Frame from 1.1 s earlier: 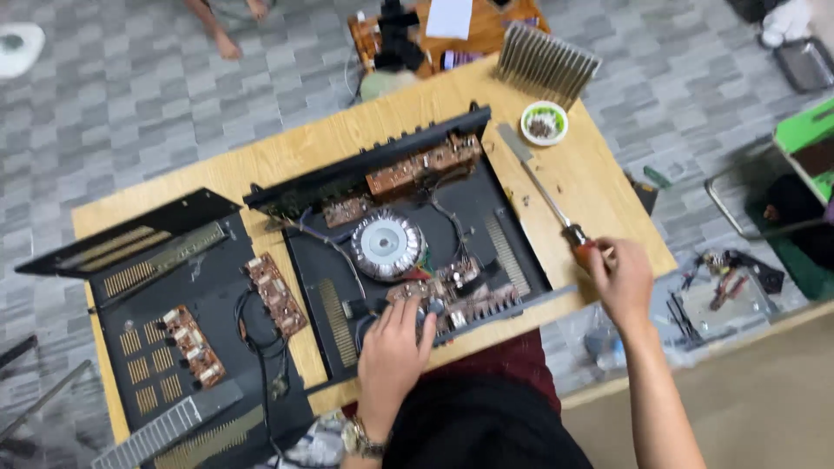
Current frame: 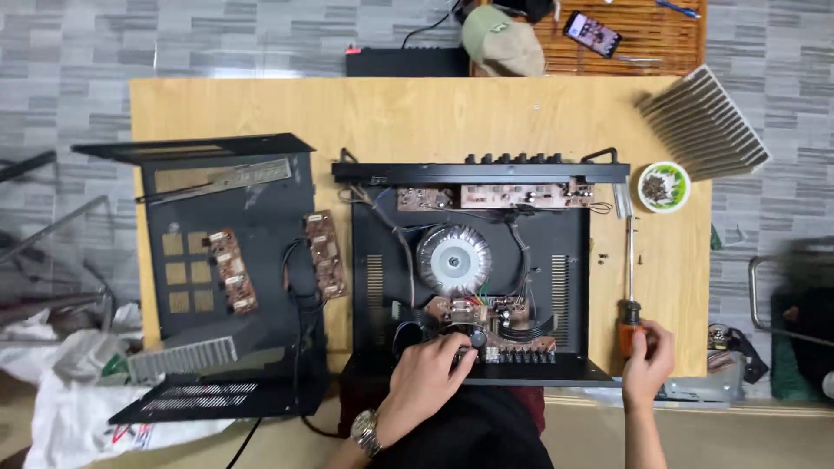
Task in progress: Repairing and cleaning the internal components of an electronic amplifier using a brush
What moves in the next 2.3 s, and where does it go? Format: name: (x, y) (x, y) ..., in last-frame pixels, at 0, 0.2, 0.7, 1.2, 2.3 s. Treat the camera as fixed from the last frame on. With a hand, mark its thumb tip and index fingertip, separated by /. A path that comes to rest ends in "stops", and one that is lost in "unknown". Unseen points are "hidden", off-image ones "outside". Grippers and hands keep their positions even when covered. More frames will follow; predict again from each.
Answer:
screwdriver with orange and black handle: (631, 289) (631, 290) (653, 288) (644, 282) (637, 292)
left hand: (474, 353)/(465, 346) (473, 347)/(462, 344) (476, 350)/(460, 344) (473, 354)/(456, 330) (469, 362)/(455, 337)
right hand: (641, 334)/(641, 324) (638, 324)/(640, 320) (633, 318)/(652, 324) (629, 319)/(639, 321) (621, 321)/(635, 326)

